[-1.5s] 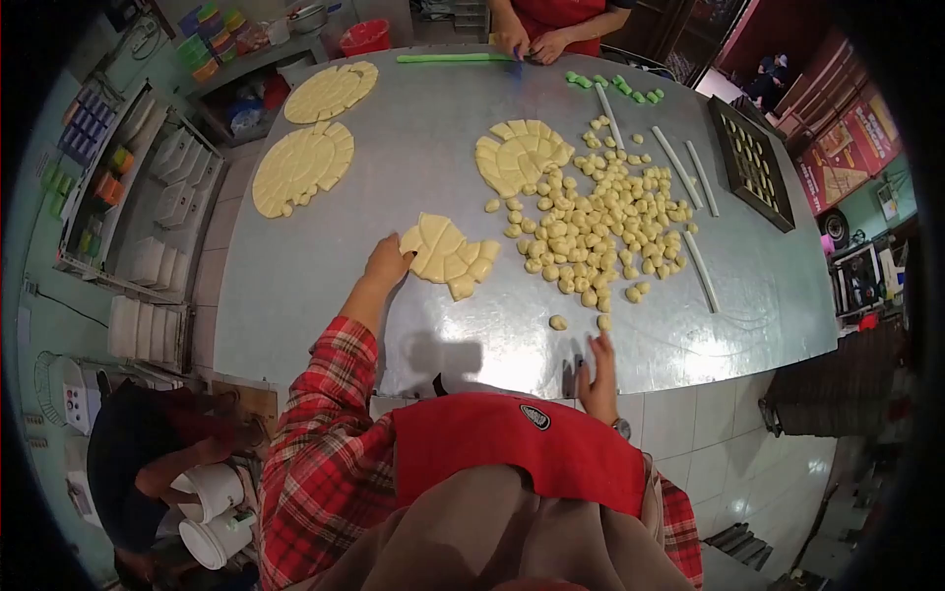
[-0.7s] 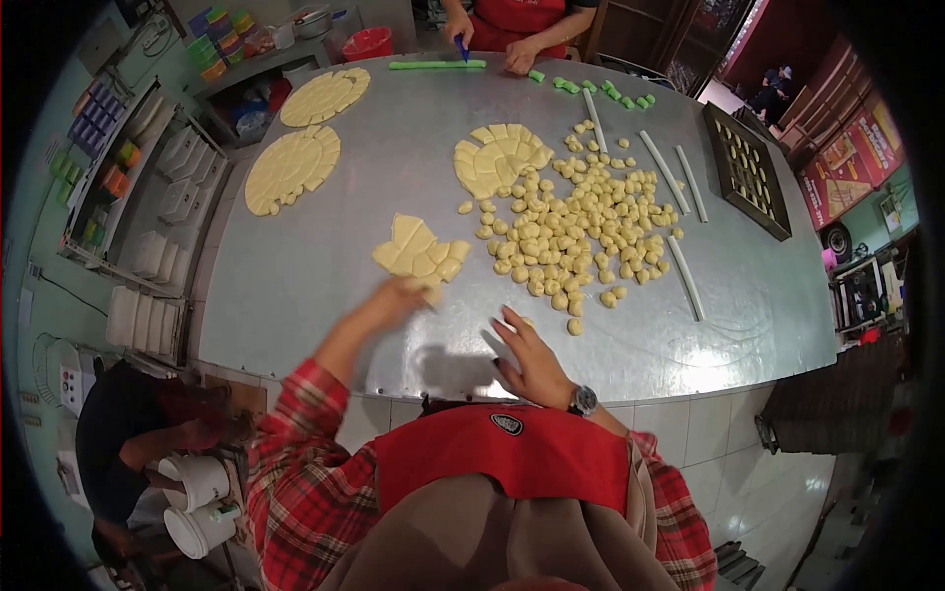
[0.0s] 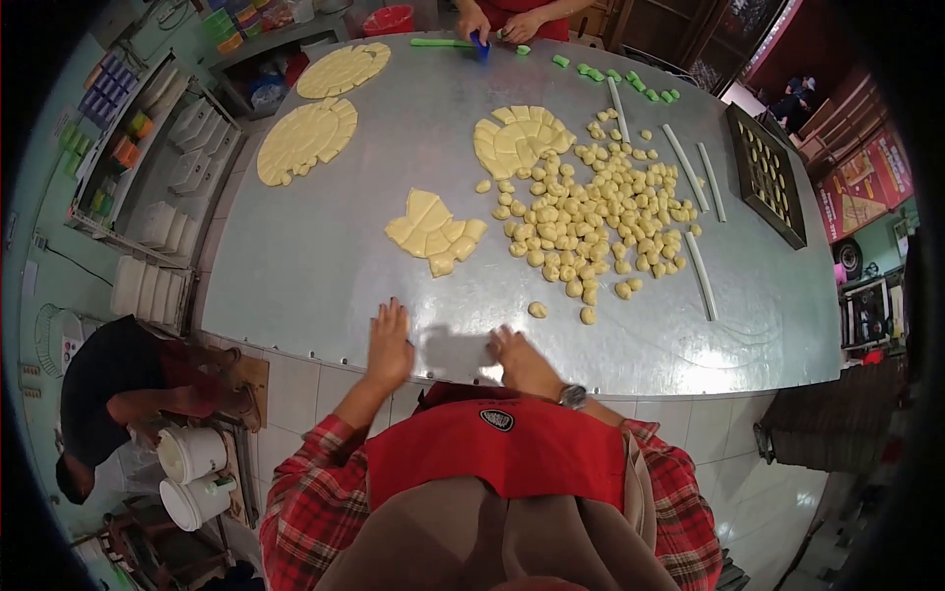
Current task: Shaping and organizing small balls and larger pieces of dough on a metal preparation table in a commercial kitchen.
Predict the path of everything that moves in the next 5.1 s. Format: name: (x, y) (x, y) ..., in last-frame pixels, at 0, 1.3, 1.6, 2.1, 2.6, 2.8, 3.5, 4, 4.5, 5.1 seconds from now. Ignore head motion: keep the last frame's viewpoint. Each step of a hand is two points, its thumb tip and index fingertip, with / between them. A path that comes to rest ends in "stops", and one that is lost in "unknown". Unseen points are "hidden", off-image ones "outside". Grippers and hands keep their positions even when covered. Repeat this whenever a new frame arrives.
yellow dough piece: hidden (426, 269) (432, 288) (444, 324) (457, 306) (546, 295) hidden hidden hidden hidden
yellow dough piece: hidden hidden hidden hidden hidden hidden (383, 221) (478, 279) (463, 338) hidden
left hand: (405, 332)/(402, 305) (431, 281)/(424, 276) (486, 374)/(488, 373) (443, 332)/(450, 317) (458, 310)/(462, 298) (525, 307)/(528, 270) (377, 218)/(380, 219) (482, 290)/(491, 285) (474, 341)/(471, 346) (449, 282)/(446, 266)
right hand: (501, 365)/(492, 344) (588, 352)/(589, 331) (490, 390)/(477, 357) (567, 373)/(567, 367) (560, 383)/(555, 365) (622, 342)/(617, 330) (628, 333)/(627, 315) (519, 330)/(510, 290) (487, 345)/(484, 342) (487, 315)/(478, 292)

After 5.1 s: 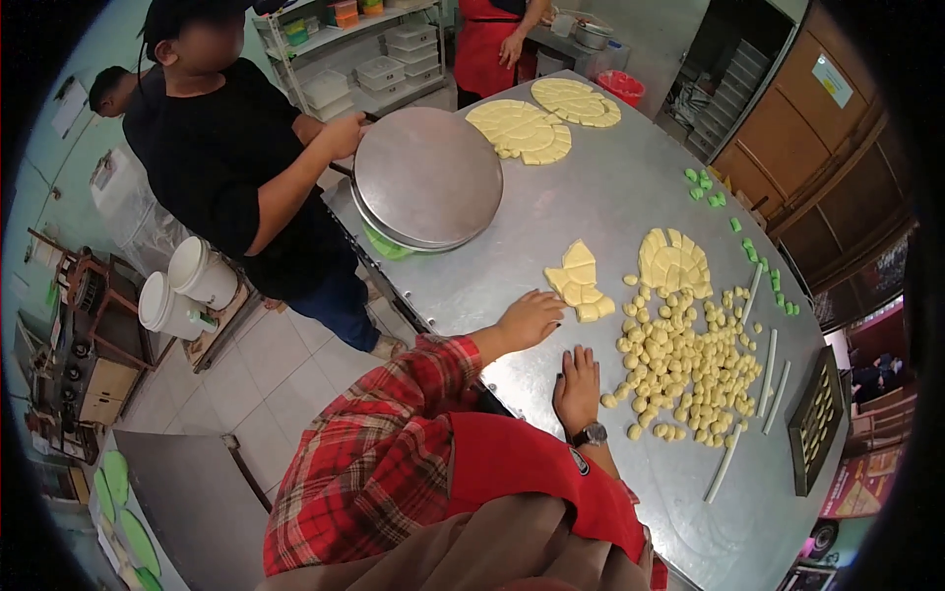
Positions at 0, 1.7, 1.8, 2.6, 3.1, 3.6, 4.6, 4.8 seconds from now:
yellow dough piece: hidden (497, 278) (489, 280) (537, 396) (552, 389) (566, 382) hidden hidden
yellow dough piece: hidden hidden hidden hidden hidden (570, 295) (520, 310) (503, 323)
left hand: (554, 331)/(560, 318) (510, 289)/(513, 284) (503, 291)/(506, 285) (542, 403)/(530, 406) (544, 340)/(557, 318) (558, 388)/(566, 387) (502, 317)/(500, 312) (498, 332)/(493, 330)
right hand: (561, 377)/(568, 355) (553, 336)/(565, 308) (553, 335)/(565, 307) (546, 413)/(547, 406) (540, 382)/(556, 355) (568, 401)/(572, 385) (573, 422)/(577, 401) (569, 396)/(577, 369)

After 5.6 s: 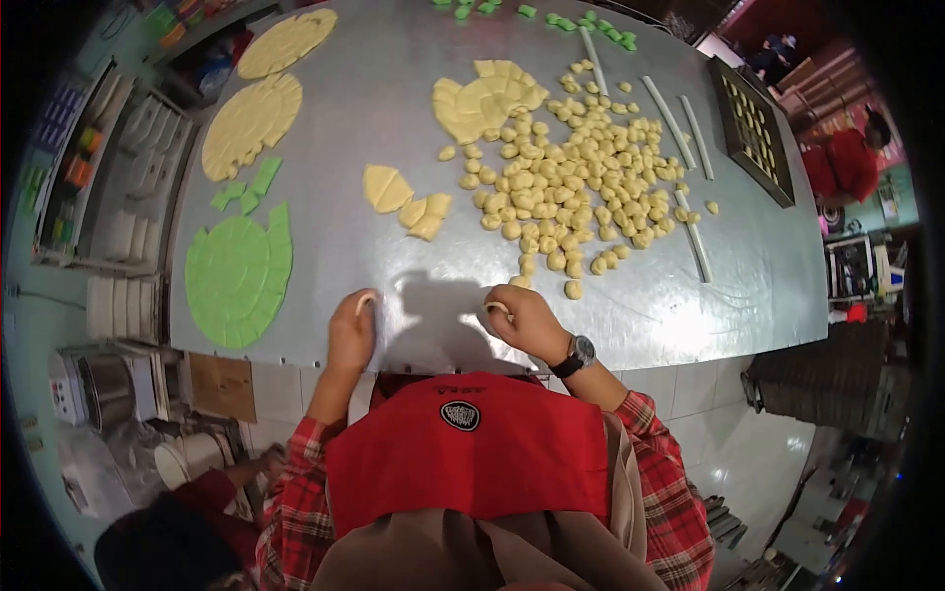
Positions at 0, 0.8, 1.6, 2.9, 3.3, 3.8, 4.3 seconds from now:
yellow dough piece: hidden hidden (419, 223) (433, 330) (417, 316) (399, 301) hidden
left hand: (376, 308)/(380, 300) (416, 299)/(410, 272) (413, 233)/(403, 222) (426, 331)/(427, 334) (400, 308)/(394, 275) (409, 301)/(409, 287) (424, 210)/(406, 213)
right hand: (486, 321)/(481, 311) (451, 306)/(438, 282) (455, 232)/(438, 213) (449, 343)/(447, 340) (465, 329)/(450, 302) (471, 330)/(458, 304) (580, 184)/(585, 141)

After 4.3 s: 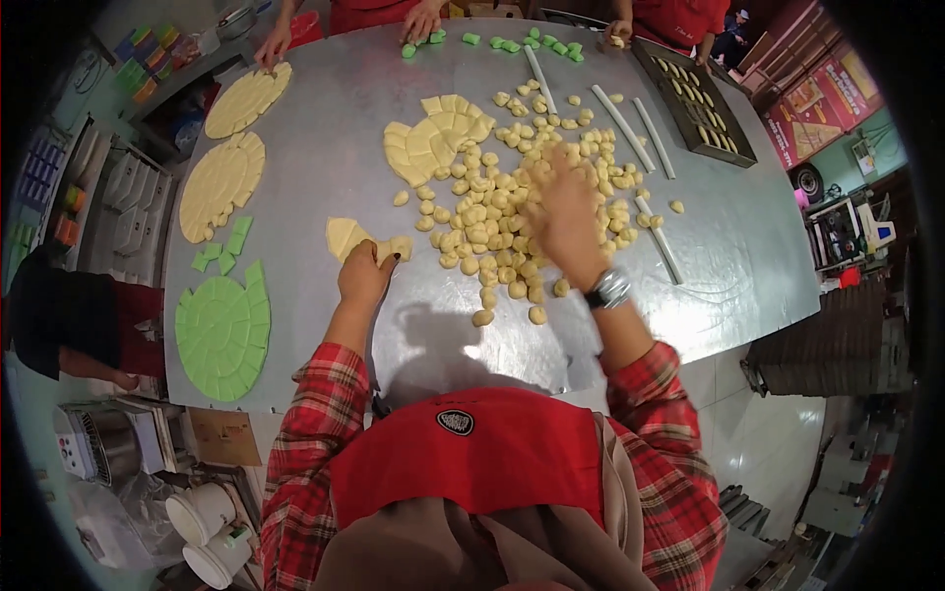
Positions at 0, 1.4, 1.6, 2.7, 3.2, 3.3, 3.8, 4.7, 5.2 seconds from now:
yellow dough piece: (400, 247) (400, 247) (400, 247) (407, 271) (419, 365) hidden hidden hidden hidden
left hand: (389, 256)/(373, 260) (358, 355)/(362, 332) (392, 340)/(389, 310) (415, 282)/(407, 268) (407, 369)/(407, 366) (383, 362)/(384, 357) (361, 311)/(355, 289) (346, 239)/(341, 225) (315, 251)/(316, 246)
right hand: (528, 213)/(526, 171) (472, 367)/(459, 349) (438, 374)/(421, 350) (473, 332)/(454, 304) (444, 373)/(435, 365) (457, 369)/(448, 360) (428, 335)/(418, 307) (459, 351)/(449, 339) (370, 286)/(362, 255)

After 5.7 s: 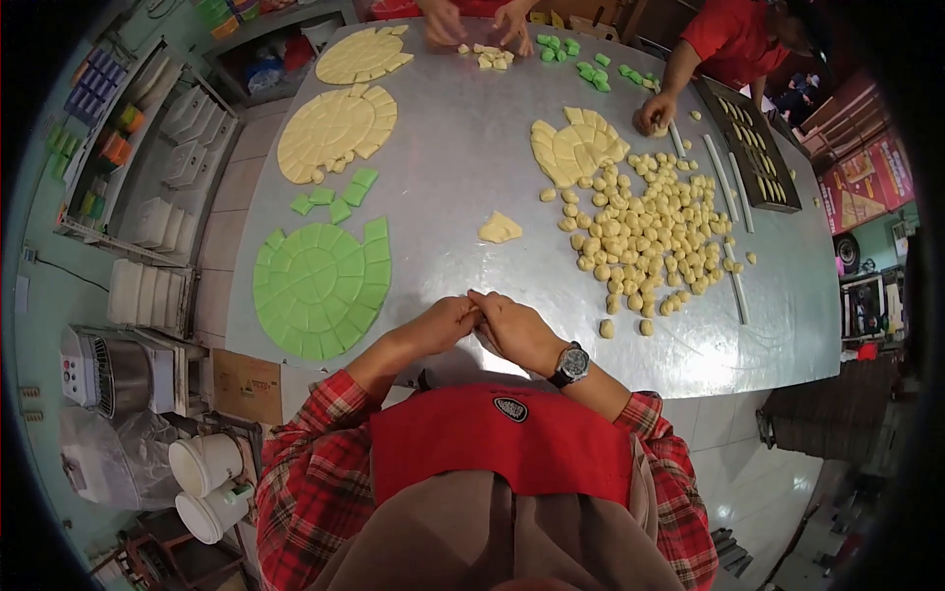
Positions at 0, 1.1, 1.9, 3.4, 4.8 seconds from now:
small scored yellow dough sheet: (499, 228) (499, 228) (520, 261) hidden hidden
large scored yellow dough sheet: (577, 146) (577, 146) (577, 146) (577, 146) (526, 154)
left hand: (481, 313)/(481, 322) (443, 301)/(444, 280) (518, 274)/(522, 265) (533, 270)/(538, 245) (499, 112)/(491, 109)
right hand: (481, 325)/(475, 297) (556, 368)/(553, 356) (549, 326)/(549, 290) (688, 341)/(701, 324) (702, 328)/(714, 308)

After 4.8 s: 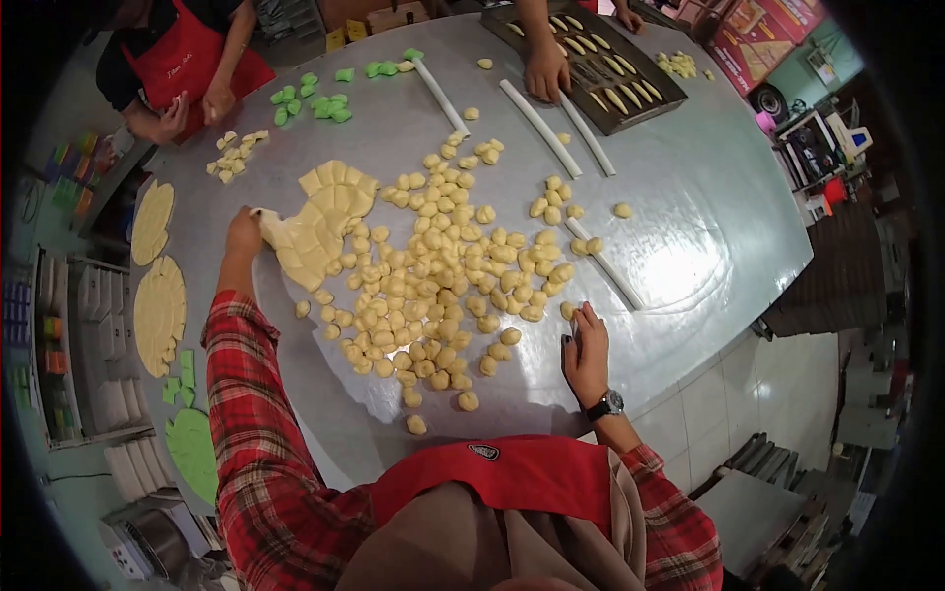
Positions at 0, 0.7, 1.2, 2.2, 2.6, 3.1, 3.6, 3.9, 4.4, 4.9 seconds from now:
large scored yellow dough sheet: (319, 222) (313, 227) (315, 225) (315, 225) (315, 225) (316, 218) (304, 237) stops
yellow dough piece: (269, 222) (278, 307) (302, 360) (343, 432) hidden hidden hidden hidden hidden hidden
yellow dough piece: hidden hidden hidden hidden hidden (269, 266) (234, 378) (319, 395) (416, 453) hidden
left hand: (256, 214)/(251, 213) (286, 318)/(291, 302) (441, 443)/(445, 446) (350, 420)/(338, 408) (297, 279)/(285, 286) (270, 272)/(260, 267) (243, 378)/(236, 374) (322, 409)/(319, 391) (413, 457)/(422, 462) (376, 407)/(366, 385)
right hand: (573, 341)/(579, 312) (585, 213)/(598, 179) (460, 455)/(437, 442) (556, 396)/(550, 384) (591, 333)/(590, 304) (564, 362)/(559, 340) (560, 362)/(554, 344) (477, 423)/(449, 411) (434, 465)/(430, 457) (523, 397)/(515, 370)

